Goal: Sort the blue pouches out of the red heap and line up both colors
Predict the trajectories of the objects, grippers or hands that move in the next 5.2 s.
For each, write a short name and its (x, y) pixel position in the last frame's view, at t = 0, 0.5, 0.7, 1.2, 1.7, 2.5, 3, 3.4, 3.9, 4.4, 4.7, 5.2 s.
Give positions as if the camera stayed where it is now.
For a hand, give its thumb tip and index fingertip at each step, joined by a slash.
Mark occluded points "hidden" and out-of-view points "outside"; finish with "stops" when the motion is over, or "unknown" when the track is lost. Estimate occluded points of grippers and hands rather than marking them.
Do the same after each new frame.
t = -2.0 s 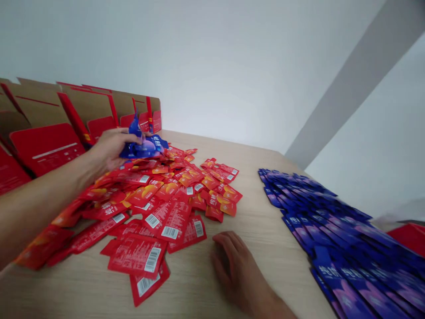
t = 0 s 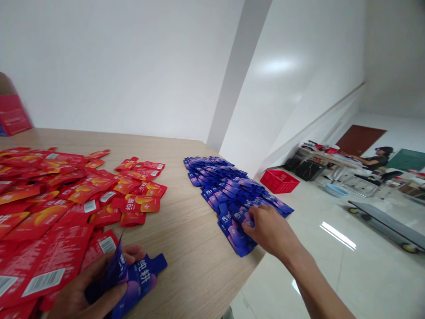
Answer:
blue pouch: (244, 222) (233, 222) (202, 233) (202, 233) (202, 233) (202, 233) (202, 233) (202, 233) (205, 233) (222, 239) (232, 236) (238, 231)
blue pouch: hidden (110, 270) (109, 283) (129, 270) (176, 216) (214, 198) stops
blue pouch: hidden (141, 285) (140, 291) (124, 313) (138, 289) stops
right hand: (247, 220)/(250, 223) (220, 226)/(223, 215) (129, 311)/(136, 256) (143, 308)/(145, 262) (224, 206)/(222, 205) (224, 196)/(224, 199) (225, 197)/(224, 200) (218, 230)/(218, 231) (255, 237)/(249, 231) (254, 236)/(249, 235) (259, 234)/(252, 231) (261, 235)/(255, 231)

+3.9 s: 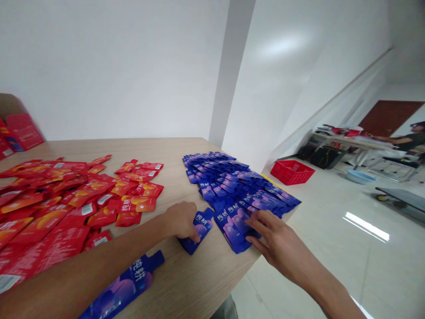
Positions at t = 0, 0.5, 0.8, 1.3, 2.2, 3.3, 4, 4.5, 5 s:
blue pouch: (198, 230) (210, 237) (224, 233) (230, 227) (226, 229) stops
blue pouch: (124, 287) (124, 287) (124, 287) (124, 287) (125, 293) (211, 193) (211, 194) stops
left hand: (198, 244)/(192, 221) (221, 236)/(211, 235) (225, 230)/(216, 228) (229, 223)/(220, 218) (108, 310)/(123, 276) (209, 178)/(204, 180) unknown
right hand: (250, 233)/(244, 227) (250, 231)/(245, 231) (253, 229)/(247, 226) (255, 231)/(250, 227) (221, 248)/(215, 243) (194, 275)/(188, 285) (196, 273)/(189, 281) (217, 199)/(212, 195) (215, 199)/(214, 199)

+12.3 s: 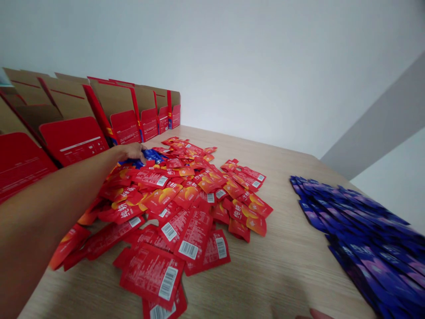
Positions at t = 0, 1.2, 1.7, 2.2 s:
bunch of blue pouches: (143, 158) (195, 163) (208, 270) (218, 250)
blue pouch: hidden hidden (292, 309) (302, 302)
left hand: (151, 167)/(151, 159) (212, 163)/(211, 152) (224, 274)/(240, 256) (230, 262)/(251, 255)

